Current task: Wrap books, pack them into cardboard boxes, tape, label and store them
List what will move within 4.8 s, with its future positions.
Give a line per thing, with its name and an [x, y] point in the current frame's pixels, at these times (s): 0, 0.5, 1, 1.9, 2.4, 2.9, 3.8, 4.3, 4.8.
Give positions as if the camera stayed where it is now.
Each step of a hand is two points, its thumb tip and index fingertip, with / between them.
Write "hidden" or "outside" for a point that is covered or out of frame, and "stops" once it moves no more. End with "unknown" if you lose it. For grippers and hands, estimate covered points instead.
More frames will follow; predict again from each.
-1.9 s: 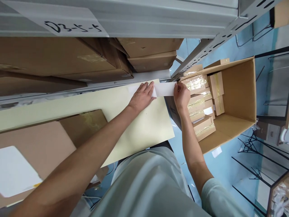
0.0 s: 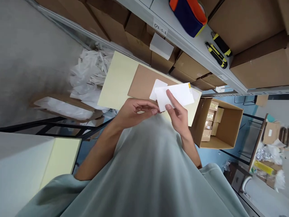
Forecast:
white adhesive label: [174, 96] [159, 93] [155, 92] [138, 98] [150, 104] [157, 100] [155, 103] [157, 101] [162, 93]
left hand: [161, 113]/[159, 111] [136, 108]/[139, 107] [130, 106]/[132, 106] [127, 98]/[128, 100] unknown
right hand: [166, 105]/[163, 90] [141, 100]/[148, 82] [132, 99]/[144, 80] [137, 97]/[139, 102] [159, 106]/[158, 111] [164, 104]/[163, 107] [166, 100]/[162, 100] [168, 108]/[166, 110] [169, 98]/[169, 100]

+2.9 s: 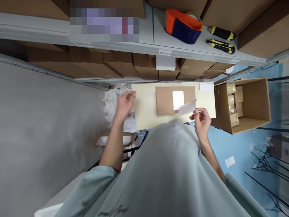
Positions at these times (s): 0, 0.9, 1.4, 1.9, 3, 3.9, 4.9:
white adhesive label: [187, 108] [185, 110] [186, 108] [185, 99] [177, 99] stops
left hand: [142, 92]/[141, 91] [185, 114]/[182, 115] [183, 107]/[176, 106] [184, 101]/[180, 103] [173, 101]/[173, 102] [175, 100]/[172, 100] [177, 104]/[175, 95]
right hand: [196, 110]/[195, 112] [194, 105]/[189, 106] [198, 110]/[196, 113] [194, 101]/[193, 103] [184, 99]/[184, 101] [180, 98]/[182, 100] [181, 102]/[179, 93]

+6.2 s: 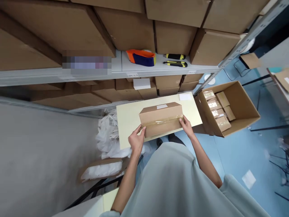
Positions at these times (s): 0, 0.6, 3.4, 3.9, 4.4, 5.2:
white adhesive label: [162, 107] [182, 117] [228, 93] [218, 96] [220, 99] [220, 99]
small taped cardboard box: [161, 119] [177, 129] [227, 92] [218, 95] [221, 100] [221, 100]
left hand: [144, 127]/[142, 125] [164, 131]/[160, 129] [218, 93]/[215, 93] [219, 103]/[215, 99] [228, 110]/[226, 109] [207, 185]/[202, 179]

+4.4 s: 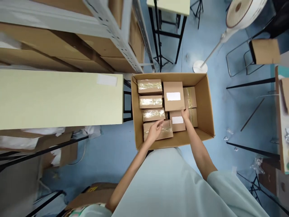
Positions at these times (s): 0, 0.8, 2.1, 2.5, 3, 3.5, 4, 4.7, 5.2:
left hand: [162, 124]/[164, 120] outside outside outside unknown
right hand: [181, 108]/[182, 104] outside outside outside outside unknown

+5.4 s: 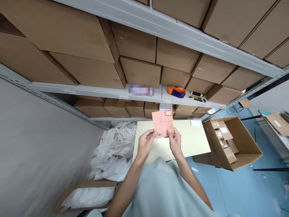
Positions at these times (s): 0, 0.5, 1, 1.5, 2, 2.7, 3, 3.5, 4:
peach book with landscape picture: [163, 124] [163, 123] [160, 129] [162, 133] [162, 131] [161, 132] [157, 133] [163, 133] [148, 130]
left hand: [158, 131]/[158, 131] [161, 135]/[161, 130] [152, 131]/[151, 129] [152, 135]/[154, 136] [152, 135]/[152, 136] [153, 132]/[152, 134] [150, 133]/[153, 131] [164, 139]/[166, 134] [142, 136]/[143, 133]
right hand: [168, 129]/[165, 131] [156, 135]/[158, 127] [168, 129]/[163, 131] [168, 132]/[167, 131] [170, 132]/[171, 127] [168, 131]/[167, 137] [169, 132]/[164, 135] [161, 135]/[156, 136] [151, 130]/[152, 130]

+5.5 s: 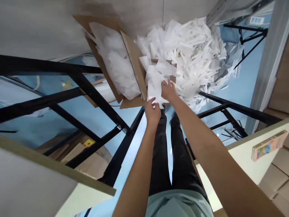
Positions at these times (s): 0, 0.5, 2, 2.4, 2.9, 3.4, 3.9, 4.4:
white foam wrapping sheet: [158, 86] [174, 93] [251, 196] [236, 181] [237, 183] [234, 174] [242, 182] [248, 190]
left hand: [156, 103]/[156, 97] [165, 98]/[164, 99] outside/[247, 208] [233, 206]/[237, 192] [256, 185]/[253, 178] [238, 171]/[245, 162] [251, 174]/[254, 163] [257, 142]/[252, 137]
right hand: [164, 92]/[161, 85] [180, 93]/[178, 89] outside/[267, 209] [244, 193]/[236, 194] [247, 190]/[238, 191] [241, 189]/[236, 195] [258, 197]/[252, 195] [247, 151]/[248, 146]

